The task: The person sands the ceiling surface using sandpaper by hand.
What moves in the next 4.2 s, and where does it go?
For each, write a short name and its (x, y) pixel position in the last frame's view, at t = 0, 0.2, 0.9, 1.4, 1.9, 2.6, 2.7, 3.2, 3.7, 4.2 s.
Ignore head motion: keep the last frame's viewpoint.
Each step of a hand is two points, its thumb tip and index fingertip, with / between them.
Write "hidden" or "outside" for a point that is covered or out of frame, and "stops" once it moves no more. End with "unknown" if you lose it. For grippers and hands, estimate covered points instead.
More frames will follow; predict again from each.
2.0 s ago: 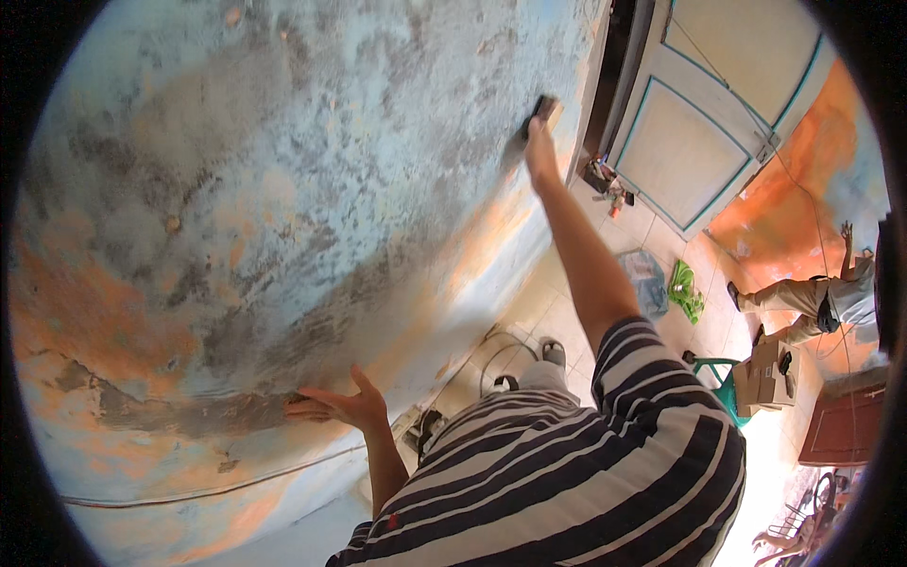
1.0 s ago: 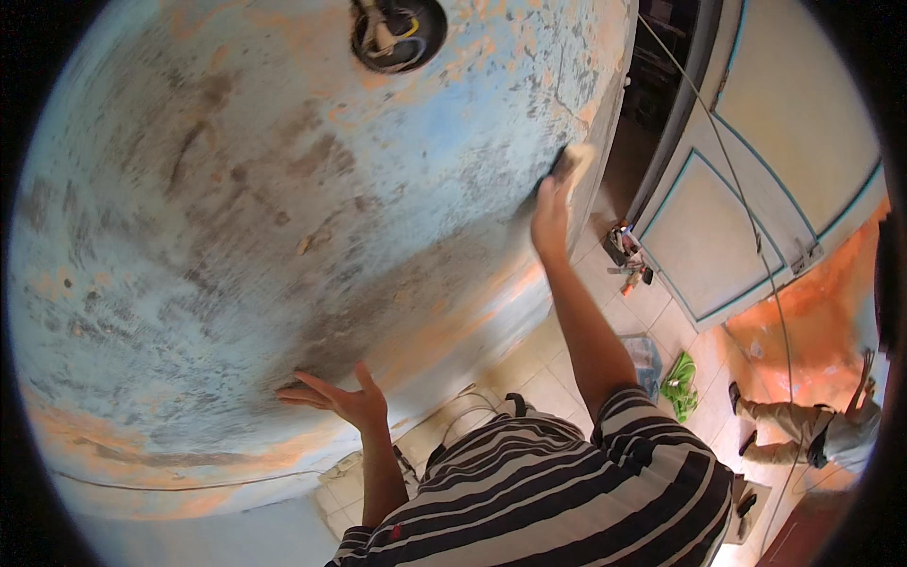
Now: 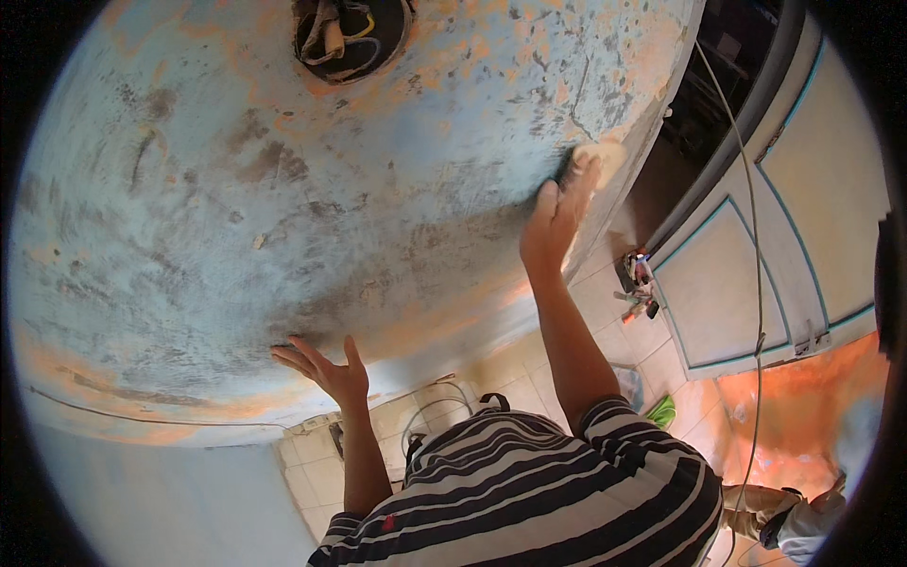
beige sandpaper pad: (592, 167) (483, 203) (580, 195) (576, 202) (569, 207) (498, 169) (408, 254) (356, 259) (317, 281) (182, 285)
right hand: (541, 191)/(573, 162) (475, 232)/(486, 193) (539, 216)/(557, 187) (537, 226)/(555, 195) (524, 232)/(537, 201) (458, 219)/(470, 178) (409, 282)/(398, 253) (347, 299)/(339, 262) (303, 315)/(302, 284) (197, 325)/(179, 297)

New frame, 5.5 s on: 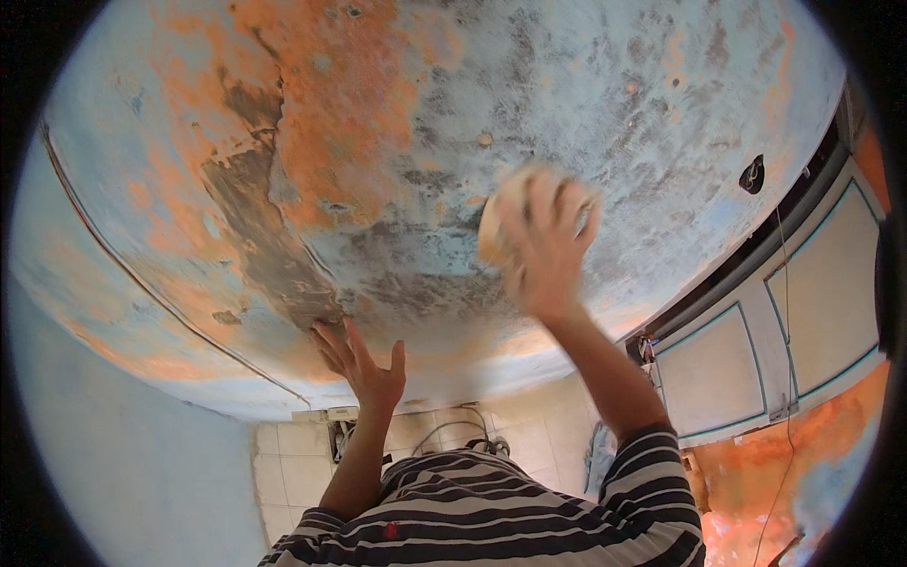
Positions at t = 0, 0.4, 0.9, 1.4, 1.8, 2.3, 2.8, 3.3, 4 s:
beige sandpaper pad: (533, 214) (528, 229) (634, 200) (701, 228) (694, 240) (649, 238) (633, 262) (601, 283) (600, 149)
left hand: (401, 341)/(344, 315) (395, 331)/(339, 305) (384, 344)/(340, 311) (484, 334)/(452, 300) (545, 320)/(522, 288) (561, 321)/(528, 292) (549, 335)/(525, 307) (525, 359)/(497, 337) (426, 350)/(379, 343)
right hand: (506, 247)/(506, 203) (528, 248)/(501, 216) (605, 232)/(605, 200) (655, 246)/(671, 222) (655, 252)/(669, 230) (637, 262)/(645, 231) (611, 290)/(616, 266) (590, 307)/(590, 280) (558, 208)/(561, 159)

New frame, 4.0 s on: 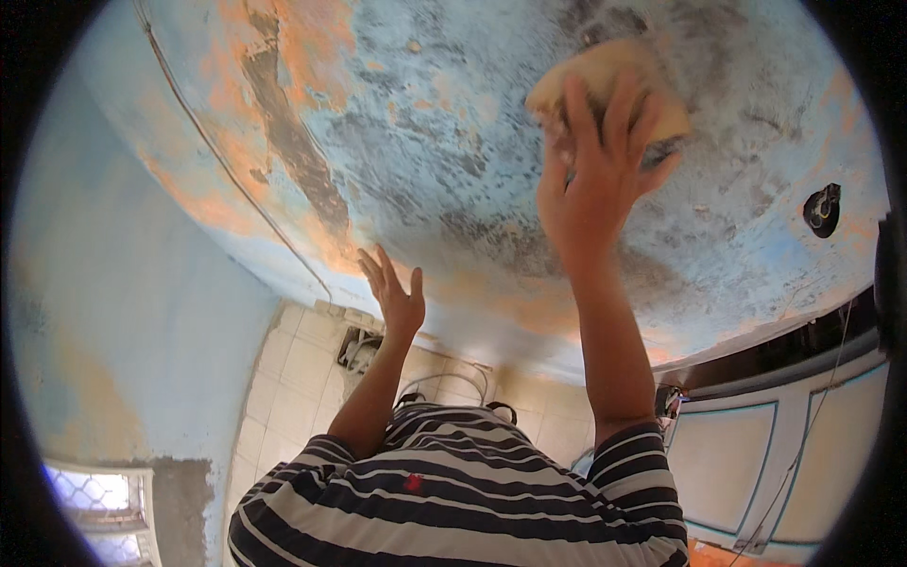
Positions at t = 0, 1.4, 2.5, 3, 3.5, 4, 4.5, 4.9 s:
beige sandpaper pad: (608, 99) (538, 151) (715, 225) (684, 250) (670, 211) (678, 87) outside outside
left hand: (418, 270)/(377, 244) (408, 260)/(361, 221) (518, 281)/(485, 232) unknown
right hand: (550, 152)/(555, 98) (507, 175)/(515, 136) (670, 245)/(692, 212) (659, 266)/(677, 234) (633, 237)/(655, 199) (628, 135)/(629, 71) outside outside

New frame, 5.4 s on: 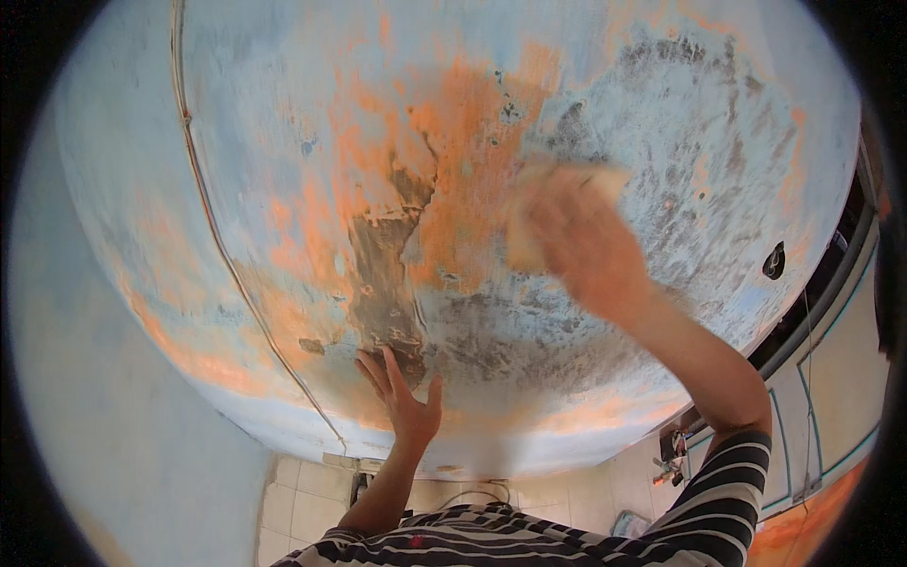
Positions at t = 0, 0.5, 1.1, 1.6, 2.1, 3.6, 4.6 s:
beige sandpaper pad: (563, 211) (580, 164) (619, 189) (667, 286) (713, 320) (638, 327) (593, 140)
left hand: (436, 377)/(385, 346) (439, 389)/(388, 357) (445, 407)/(398, 375) (513, 400)/(479, 366) (587, 391)/(569, 360) (542, 388)/(512, 359) (408, 283)/(377, 229)
right hand: (577, 221)/(547, 188) (575, 204)/(548, 177) (590, 237)/(575, 202) (666, 298)/(661, 272) (689, 334)/(698, 314) (633, 350)/(636, 317) (569, 190)/(552, 138)

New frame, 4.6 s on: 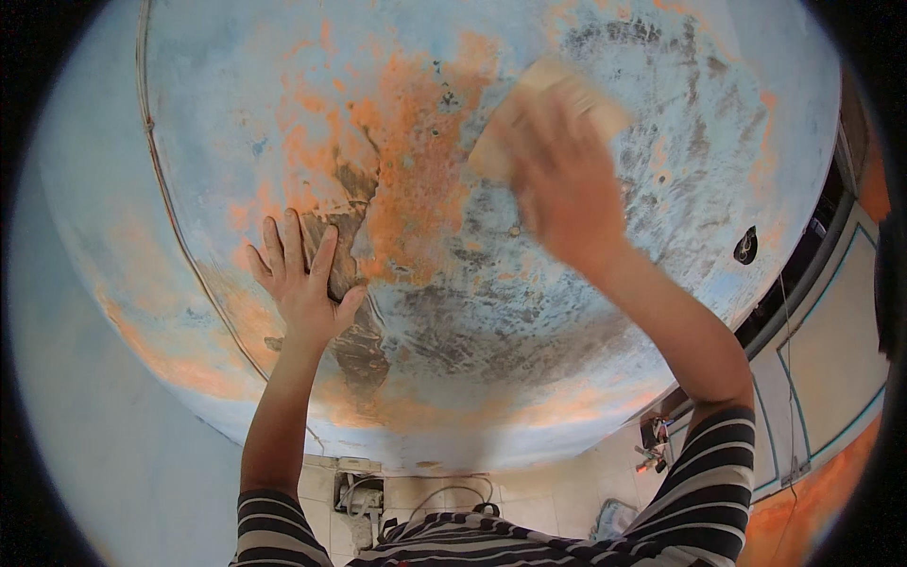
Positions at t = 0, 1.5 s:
beige sandpaper pad: (547, 126) (584, 85)
left hand: (367, 276)/(336, 223) (399, 321)/(361, 286)
right hand: (525, 177)/(504, 126) (550, 152)/(522, 116)

